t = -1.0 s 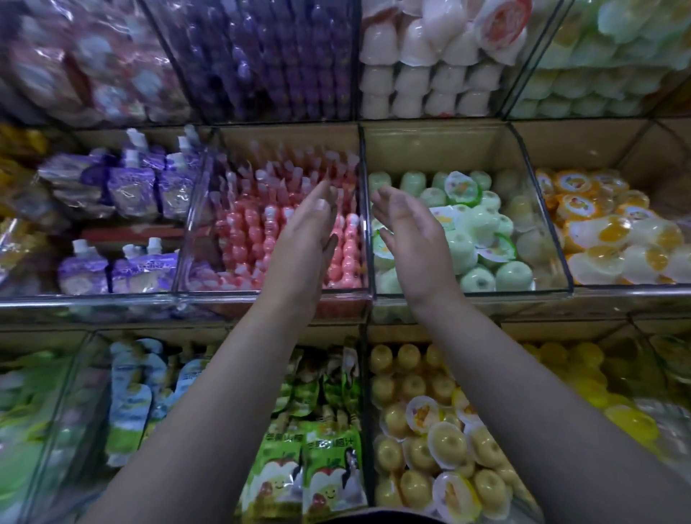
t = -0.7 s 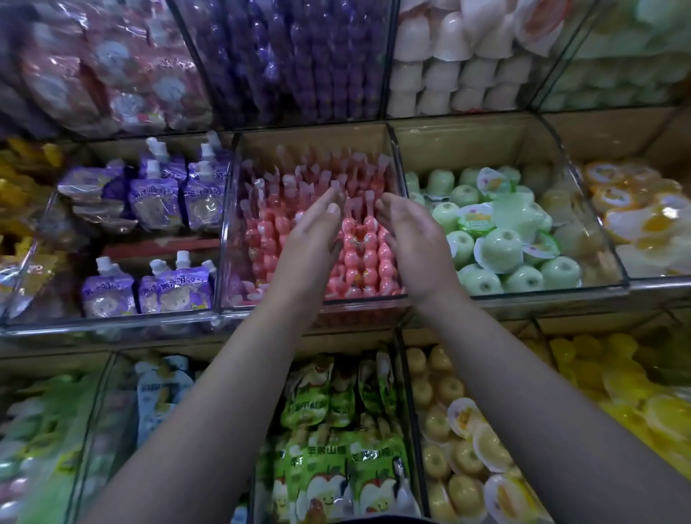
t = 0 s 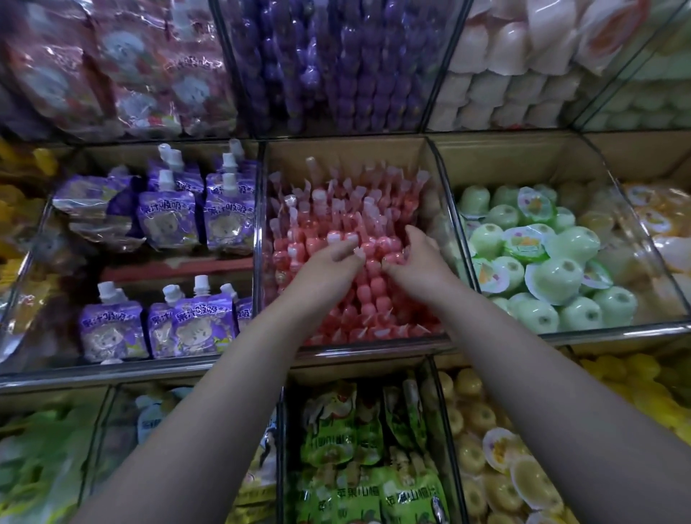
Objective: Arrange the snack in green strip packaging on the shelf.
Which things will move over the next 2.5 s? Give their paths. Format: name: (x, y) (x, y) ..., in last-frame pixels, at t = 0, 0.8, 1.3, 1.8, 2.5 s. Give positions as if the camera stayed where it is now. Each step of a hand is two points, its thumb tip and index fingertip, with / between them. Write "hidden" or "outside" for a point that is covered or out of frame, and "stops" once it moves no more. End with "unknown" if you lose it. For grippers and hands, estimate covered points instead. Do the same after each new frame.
bunch of red jelly strips: (370, 270) (364, 272) (357, 264) (369, 283) (369, 283)
left hand: (364, 251)/(359, 233) (356, 272)/(371, 235) (354, 283)/(342, 231) (360, 291)/(352, 251) (355, 317)/(345, 287)
right hand: (377, 262)/(406, 226) (366, 244)/(367, 195) (357, 288)/(360, 216) (379, 272)/(386, 229) (383, 307)/(386, 291)

